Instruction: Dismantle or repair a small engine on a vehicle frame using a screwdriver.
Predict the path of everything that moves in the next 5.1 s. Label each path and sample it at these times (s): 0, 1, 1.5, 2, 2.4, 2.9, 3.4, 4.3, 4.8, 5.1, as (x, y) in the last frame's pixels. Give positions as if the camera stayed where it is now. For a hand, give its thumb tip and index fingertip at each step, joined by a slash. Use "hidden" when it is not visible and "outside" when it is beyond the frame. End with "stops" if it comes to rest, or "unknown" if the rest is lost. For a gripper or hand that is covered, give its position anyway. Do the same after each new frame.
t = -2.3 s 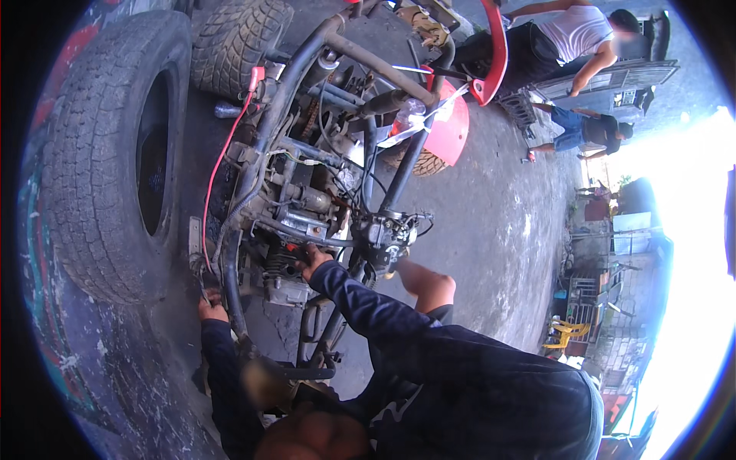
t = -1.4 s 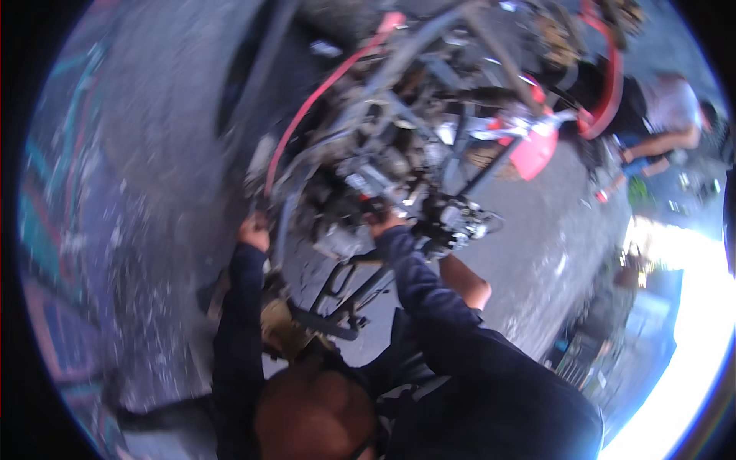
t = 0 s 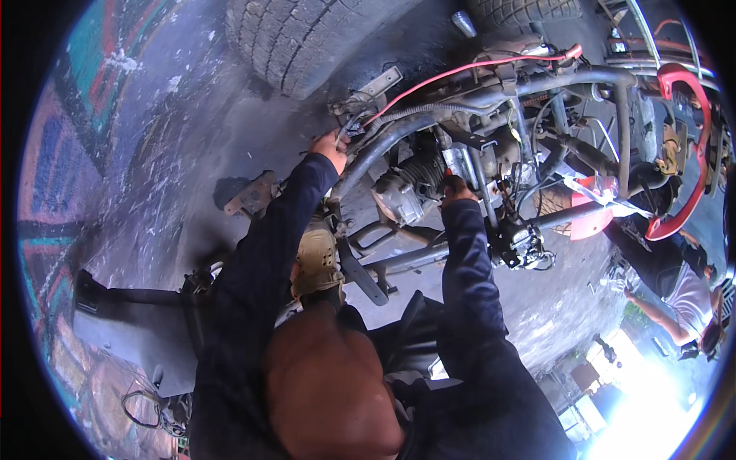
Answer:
right hand: (447, 189)/(450, 179) (455, 191)/(461, 178) (454, 186)/(458, 175) (454, 186)/(457, 176) (454, 189)/(461, 179) (455, 187)/(462, 176) (454, 190)/(465, 176) (451, 192)/(457, 178) stops

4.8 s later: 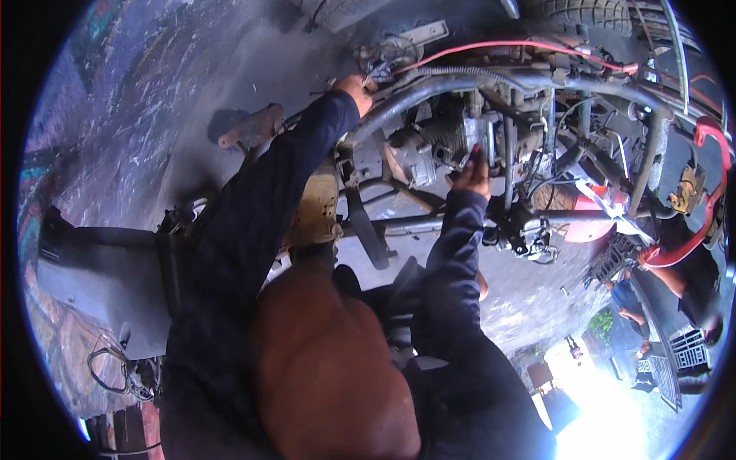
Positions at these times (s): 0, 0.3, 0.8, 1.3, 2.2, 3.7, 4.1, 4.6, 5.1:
right hand: (467, 163)/(481, 149) (466, 163)/(474, 151) (475, 158)/(487, 147) (479, 162)/(493, 150) (468, 161)/(473, 153) (483, 163)/(490, 157) (477, 158)/(480, 151) (478, 163)/(487, 156) (490, 161)/(491, 153)

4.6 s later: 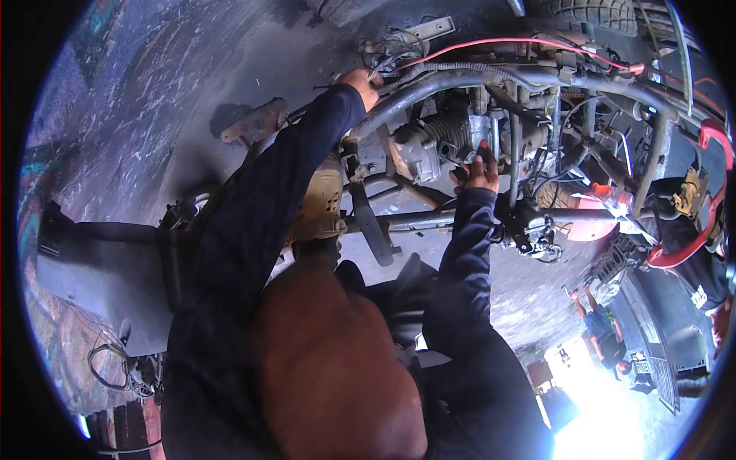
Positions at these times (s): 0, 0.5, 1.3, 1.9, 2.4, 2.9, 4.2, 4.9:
screwdriver with black and orange handle: (483, 149) (486, 147) (489, 160) (495, 143) (491, 159) (487, 143) (471, 143) (469, 142)
right hand: (482, 158)/(490, 151) (494, 157)/(494, 148) (499, 160)/(486, 152) (504, 158)/(484, 153) (504, 160)/(482, 160) (493, 151)/(484, 142) (467, 152)/(469, 143) (470, 143)/(468, 141)

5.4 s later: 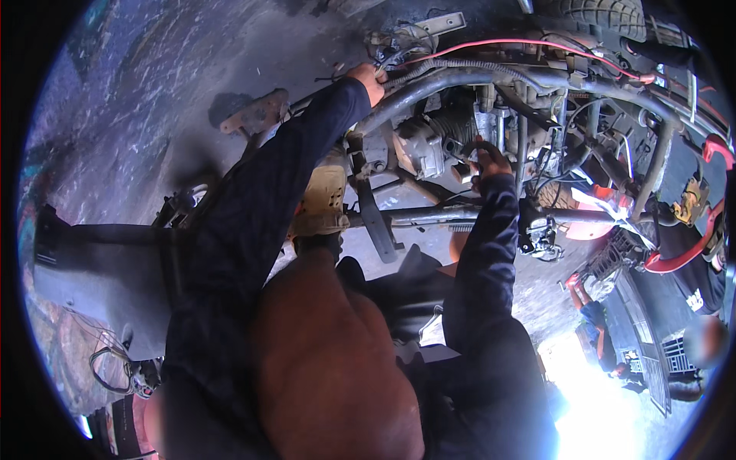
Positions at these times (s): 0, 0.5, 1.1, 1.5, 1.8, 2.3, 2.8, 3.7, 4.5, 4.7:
screwdriver with black and orange handle: (478, 143) (486, 158) (479, 150) (483, 150) (482, 139) (483, 153) (466, 159) (427, 173) (411, 198) (437, 248)
left hand: (374, 87)/(383, 86) (369, 86)/(379, 84) (359, 90)/(373, 89) (371, 91)/(377, 89) (371, 93)/(378, 90) (374, 91)/(379, 86) (380, 92)/(384, 89) (363, 88)/(364, 86) (343, 80)/(356, 81) (372, 87)/(383, 82)
right hand: (480, 153)/(478, 146) (478, 170)/(481, 155) (475, 165)/(479, 160) (482, 165)/(486, 156) (483, 156)/(485, 154) (482, 171)/(487, 165) (475, 141)/(479, 135) (426, 196)/(436, 185) (408, 218)/(411, 206) (417, 266)/(432, 251)

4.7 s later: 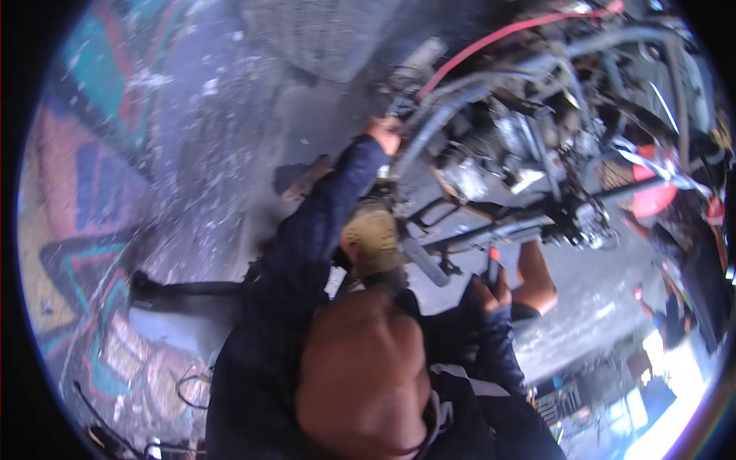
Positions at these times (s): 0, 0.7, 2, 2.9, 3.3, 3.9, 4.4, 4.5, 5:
screwdriver with black and orange handle: (493, 261) (533, 246) (574, 270) (582, 277) (570, 284) (594, 283) (570, 246) (571, 246) (576, 255)
left hand: (391, 132)/(399, 125) (385, 114)/(385, 91) (265, 322)/(264, 295) (193, 285)/(189, 276) (223, 295)/(217, 281) (148, 282)/(136, 259) (286, 102)/outside outside unknown
right hand: (477, 283)/(489, 265) (528, 262)/(534, 248) (567, 287)/(574, 278) (574, 293)/(581, 285) (563, 299)/(571, 289) (582, 282)/(588, 284) (566, 238)/(565, 232) (565, 237)/(566, 233) (573, 241)/(577, 241)

